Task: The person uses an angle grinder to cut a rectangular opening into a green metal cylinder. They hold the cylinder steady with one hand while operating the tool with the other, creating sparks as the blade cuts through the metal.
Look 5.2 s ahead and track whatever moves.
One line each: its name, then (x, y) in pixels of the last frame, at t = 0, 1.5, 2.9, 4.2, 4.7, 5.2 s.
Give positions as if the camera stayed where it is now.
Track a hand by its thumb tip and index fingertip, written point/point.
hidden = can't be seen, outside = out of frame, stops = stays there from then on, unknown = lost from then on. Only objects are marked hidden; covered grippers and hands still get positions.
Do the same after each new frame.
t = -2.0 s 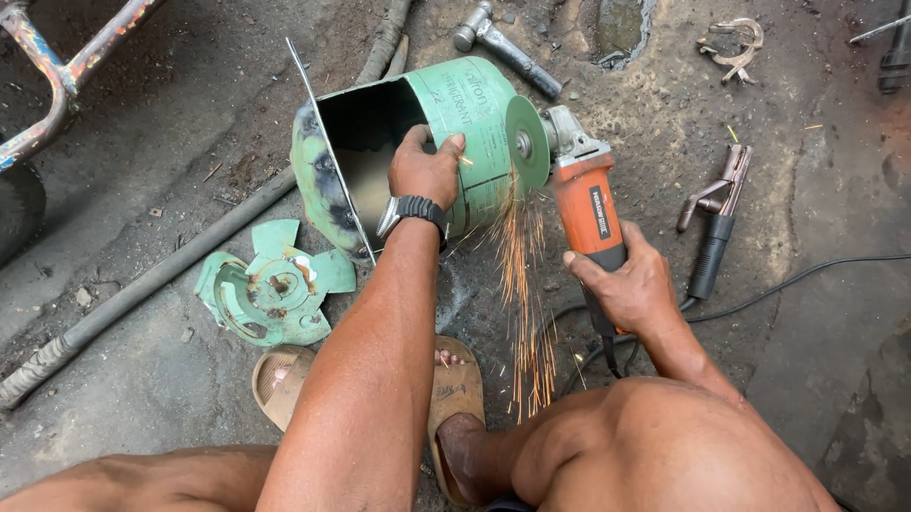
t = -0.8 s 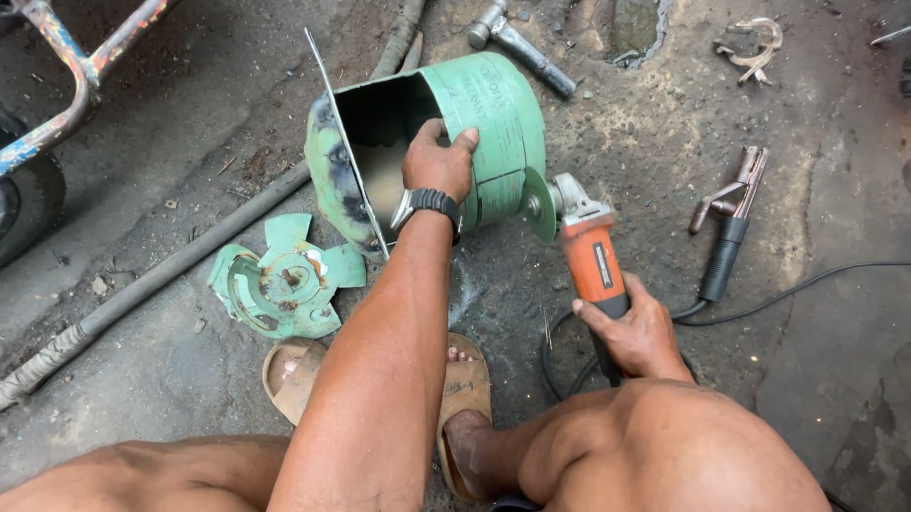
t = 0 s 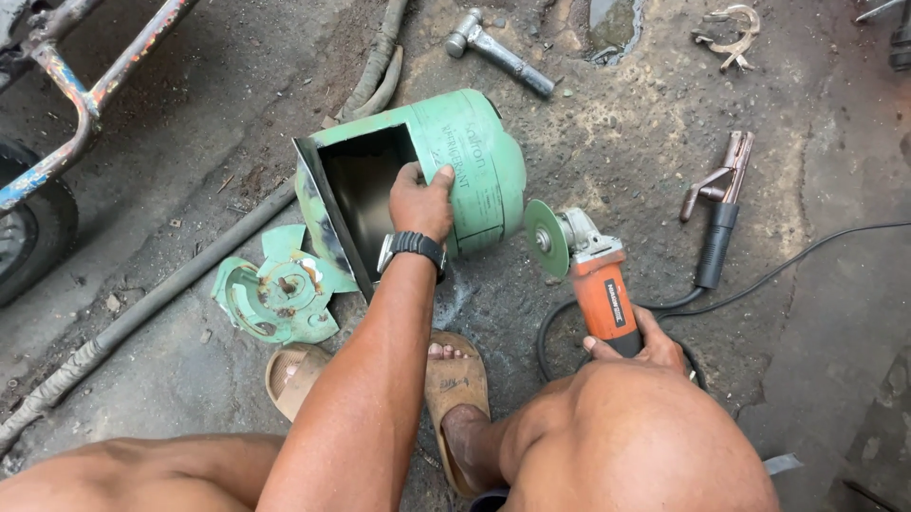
orange angle grinder: (602, 294) (576, 283) (579, 264) (581, 254) (580, 252) (577, 271)
right hand: (587, 341)/(616, 303) (558, 332)/(587, 300) (557, 311)/(587, 291) (560, 304)/(590, 282) (552, 302)/(589, 277) (559, 323)/(589, 302)

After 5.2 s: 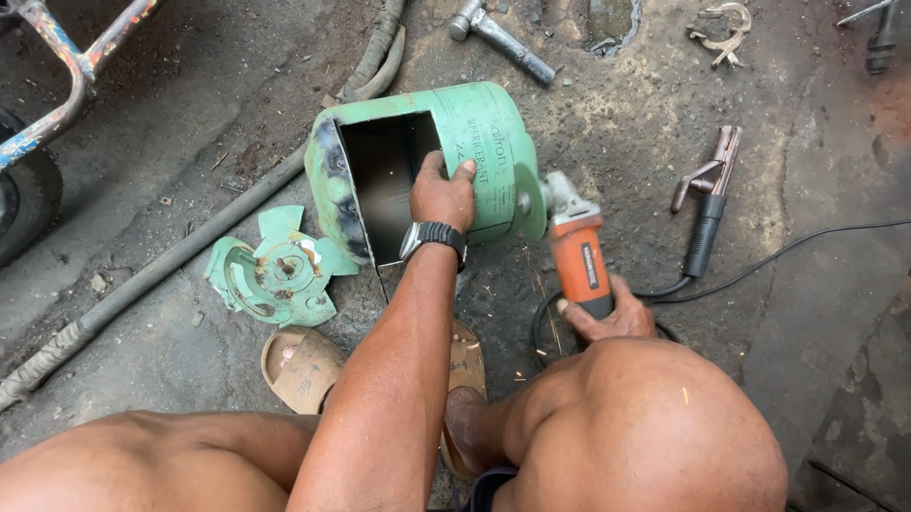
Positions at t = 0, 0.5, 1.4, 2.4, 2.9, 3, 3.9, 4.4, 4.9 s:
green metal cylinder: (421, 171) (423, 183) (433, 159) stops
orange angle grinder: (579, 256) (607, 313) (596, 290) (594, 275) (596, 252) (599, 260) (598, 258) (596, 266) (590, 279)
left hand: (468, 163)/(451, 158) (454, 118)/(436, 152) (480, 121)/(456, 145) (476, 116)/(451, 140) (479, 113)/(450, 139) (477, 118)/(449, 143) (479, 126)/(454, 151) (478, 128)/(452, 151) (484, 120)/(458, 143)
right hand: (561, 307)/(589, 287) (555, 348)/(585, 319) (571, 336)/(601, 309) (576, 318)/(604, 284) (577, 299)/(604, 273) (574, 306)/(600, 279) (573, 301)/(600, 277) (569, 307)/(596, 282) (574, 322)/(602, 294)

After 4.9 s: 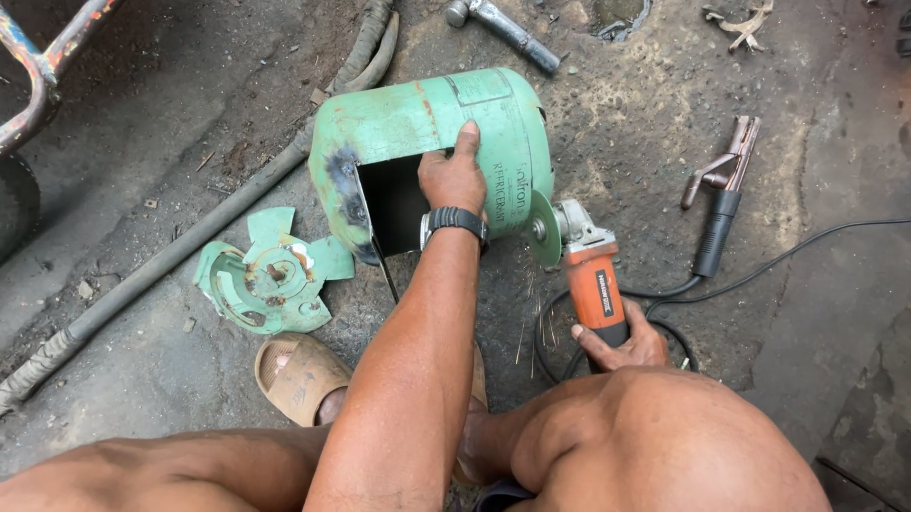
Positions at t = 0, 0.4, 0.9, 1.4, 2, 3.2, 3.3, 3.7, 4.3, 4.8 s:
orange angle grinder: (594, 286) (605, 268) (604, 264) (604, 264) (606, 265) (592, 283) (596, 294) (637, 308) (620, 288) (618, 293)
left hand: (480, 120)/(454, 143) (475, 139)/(453, 160) (479, 142)/(457, 165) (476, 149)/(452, 173) (480, 151)/(457, 175) (477, 160)/(459, 182) (479, 156)/(464, 181) (439, 134)/(432, 188) (472, 184)/(467, 212) (484, 198)/(440, 105)
right hand: (576, 332)/(605, 302) (580, 314)/(610, 286) (575, 312)/(606, 286) (581, 312)/(611, 289) (572, 314)/(605, 291) (569, 332)/(605, 303) (571, 341)/(605, 312) (614, 351)/(640, 319) (592, 332)/(626, 306) (590, 339)/(623, 309)

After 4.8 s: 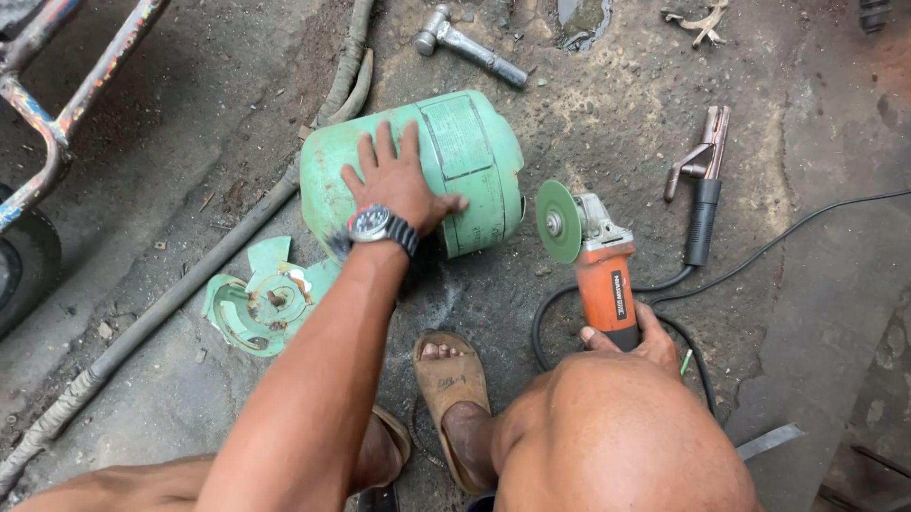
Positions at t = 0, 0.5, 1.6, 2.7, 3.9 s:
orange angle grinder: (605, 287) (590, 285) (586, 285) (588, 265) (589, 275)
left hand: (461, 207)/(411, 126) (456, 223)/(423, 131) (464, 222)/(421, 124) (467, 218)/(420, 124) (465, 221)/(429, 136)
right hand: (581, 334)/(612, 302) (574, 332)/(602, 298) (575, 329)/(595, 301) (577, 312)/(597, 282) (570, 325)/(599, 293)

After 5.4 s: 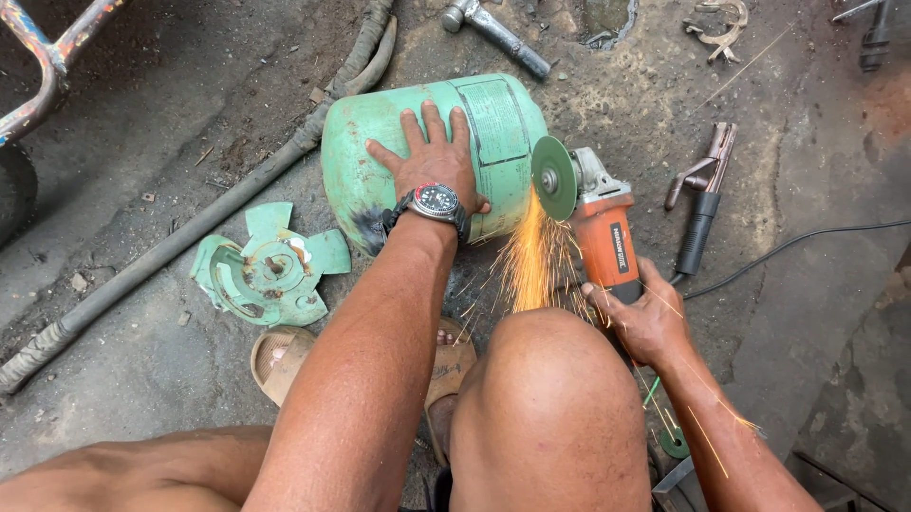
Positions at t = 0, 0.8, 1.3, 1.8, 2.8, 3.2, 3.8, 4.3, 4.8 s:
green metal cylinder: (434, 161) (432, 161) (434, 161) (440, 154) (437, 155) (424, 135) (481, 121) (462, 160) (406, 123)
orange angle grinder: (606, 240) (603, 209) (602, 228) (627, 318) hidden hidden (657, 317) (688, 359) (670, 314)
left hand: (482, 208)/(456, 115) (483, 209)/(457, 116) (484, 207)/(456, 115) (420, 133)/(388, 129) (371, 176)/(397, 171) (340, 172)/(376, 155) (405, 168)/(418, 145) (386, 137)/(397, 176) (320, 197)/(334, 159)
right hand: (587, 284)/(615, 263) (584, 263)/(613, 244) (585, 276)/(610, 259) (617, 370)/(634, 335) unknown

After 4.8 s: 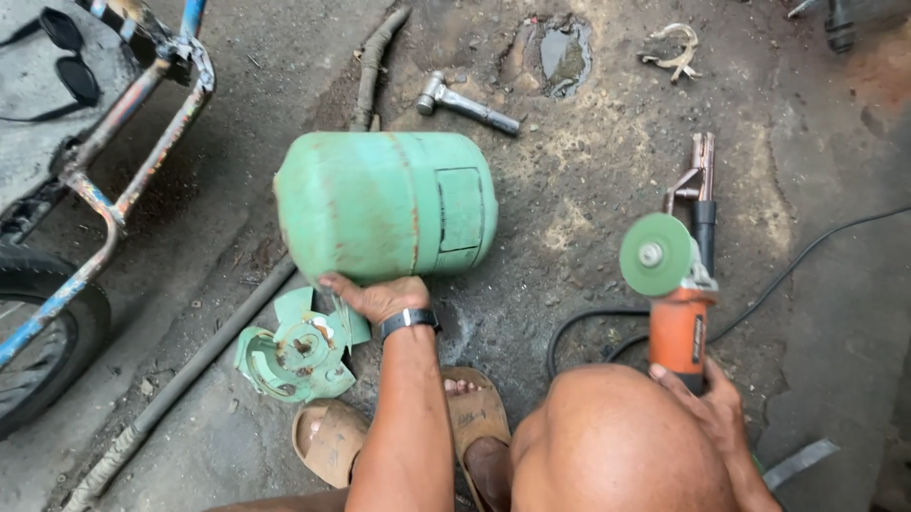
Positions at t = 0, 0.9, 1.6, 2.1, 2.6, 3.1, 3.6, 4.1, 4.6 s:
green metal cylinder: (387, 205) (408, 210) (409, 212) (408, 203) stops
orange angle grinder: (679, 330) (641, 336) (586, 320) (547, 335) (540, 330) (542, 326) (545, 314) (551, 303) (549, 317)
left hand: (320, 283)/(334, 246) (435, 236)/(386, 158) (436, 219)/(378, 161) (427, 230)/(368, 154) (432, 233)/(369, 157) stops
right hand: (659, 372)/(672, 360) (623, 377)/(634, 361) (567, 355)/(586, 346) (529, 378)/(547, 361) (524, 375)/(542, 355) (523, 365)/(543, 347) (524, 356)/(545, 342) (531, 345)/(551, 333) (531, 358)/(550, 343)

